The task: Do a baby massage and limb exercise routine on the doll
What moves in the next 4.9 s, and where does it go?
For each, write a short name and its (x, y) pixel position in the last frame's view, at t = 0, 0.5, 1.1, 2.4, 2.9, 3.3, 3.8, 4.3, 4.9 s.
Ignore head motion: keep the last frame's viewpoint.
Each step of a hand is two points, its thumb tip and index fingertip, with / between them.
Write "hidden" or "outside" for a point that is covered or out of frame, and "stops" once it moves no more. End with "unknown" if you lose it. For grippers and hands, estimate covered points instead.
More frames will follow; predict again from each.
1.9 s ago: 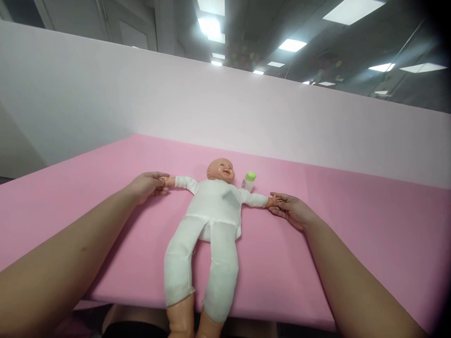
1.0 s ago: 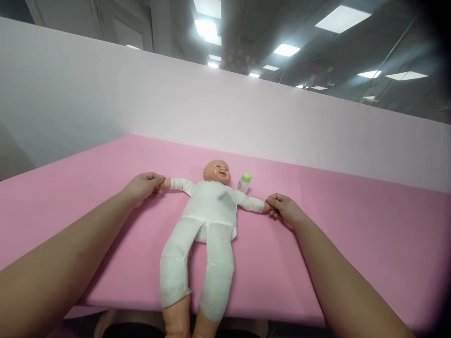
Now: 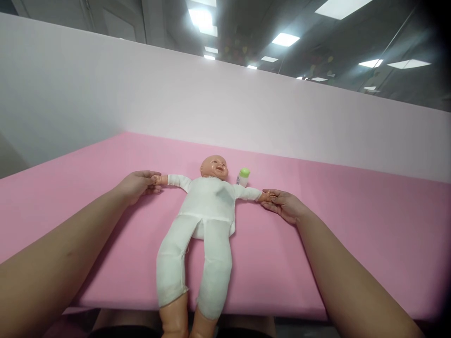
right hand: (266, 198)/(265, 191) (267, 202)/(264, 193) (264, 195)/(267, 199) (266, 200)/(262, 194) (265, 204)/(262, 195) (265, 205)/(263, 198) (263, 196)/(267, 202) (265, 190)/(265, 200) (269, 196)/(267, 188)

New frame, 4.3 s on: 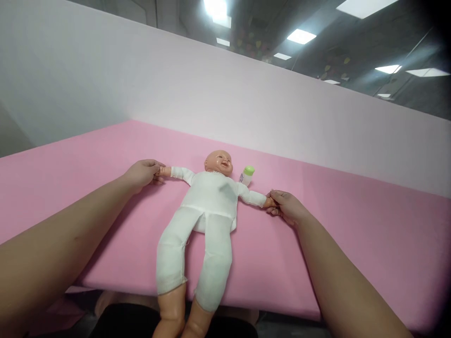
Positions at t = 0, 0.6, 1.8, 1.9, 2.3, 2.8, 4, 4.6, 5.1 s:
right hand: (268, 190)/(267, 200) (270, 196)/(269, 188) (252, 186)/(254, 190) (250, 184)/(253, 188) (256, 179)/(259, 173) (231, 203)/(218, 189) (247, 184)/(257, 165) (227, 206)/(216, 198) (264, 179)/(269, 175)

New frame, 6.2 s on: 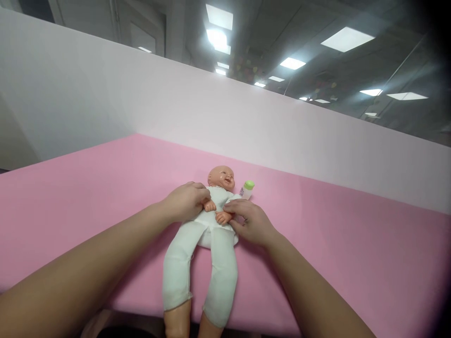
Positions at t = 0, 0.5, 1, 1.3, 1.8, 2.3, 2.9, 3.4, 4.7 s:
left hand: (200, 203)/(206, 205) (182, 177)/(178, 175) (182, 176)/(176, 173) (205, 196)/(207, 194) (202, 203)/(208, 204) (182, 178)/(175, 177) (193, 182)/(190, 176) (201, 204)/(210, 202) (173, 180)/(168, 178)

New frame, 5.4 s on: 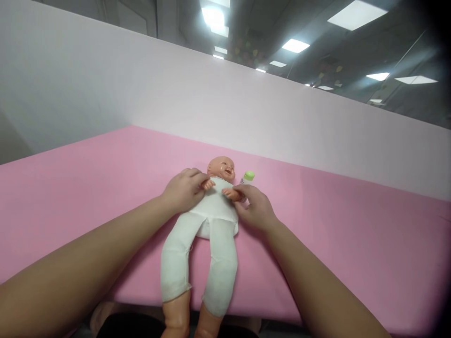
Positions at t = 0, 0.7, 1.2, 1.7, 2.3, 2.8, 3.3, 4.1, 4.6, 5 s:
left hand: (202, 188)/(209, 183) (202, 184)/(204, 180) (172, 174)/(165, 172) (178, 171)/(173, 168) (199, 194)/(208, 189) (204, 185)/(203, 180) (173, 173)/(166, 166) (202, 183)/(202, 179) (198, 194)/(206, 195) (202, 176)/(199, 176)
right hand: (238, 201)/(233, 190) (242, 193)/(244, 181) (261, 193)/(267, 189) unknown

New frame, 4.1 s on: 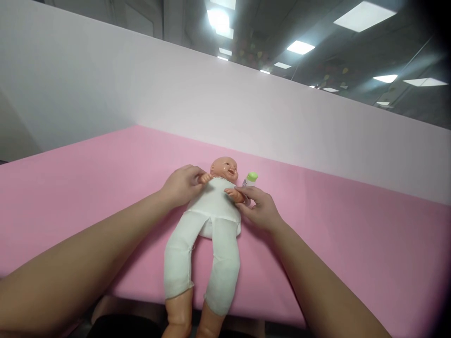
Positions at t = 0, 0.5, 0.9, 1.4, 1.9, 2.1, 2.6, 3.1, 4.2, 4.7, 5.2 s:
left hand: (205, 182)/(206, 178) (201, 193)/(209, 194) (206, 175)/(202, 175) (178, 168)/(172, 167) (177, 168)/(171, 165) (189, 167)/(185, 159) (203, 190)/(214, 189) (208, 186)/(212, 180) (172, 159)/(171, 151) unknown
right hand: (238, 201)/(232, 190) (234, 209)/(229, 202) (257, 184)/(267, 175) unknown

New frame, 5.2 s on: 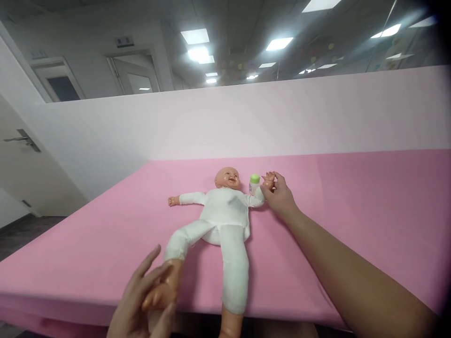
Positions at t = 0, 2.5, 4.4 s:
left hand: (166, 296)/(162, 268) (183, 246)/(174, 224) unknown
right hand: (261, 187)/(272, 172) (248, 193)/(246, 180) (251, 191)/(256, 176)

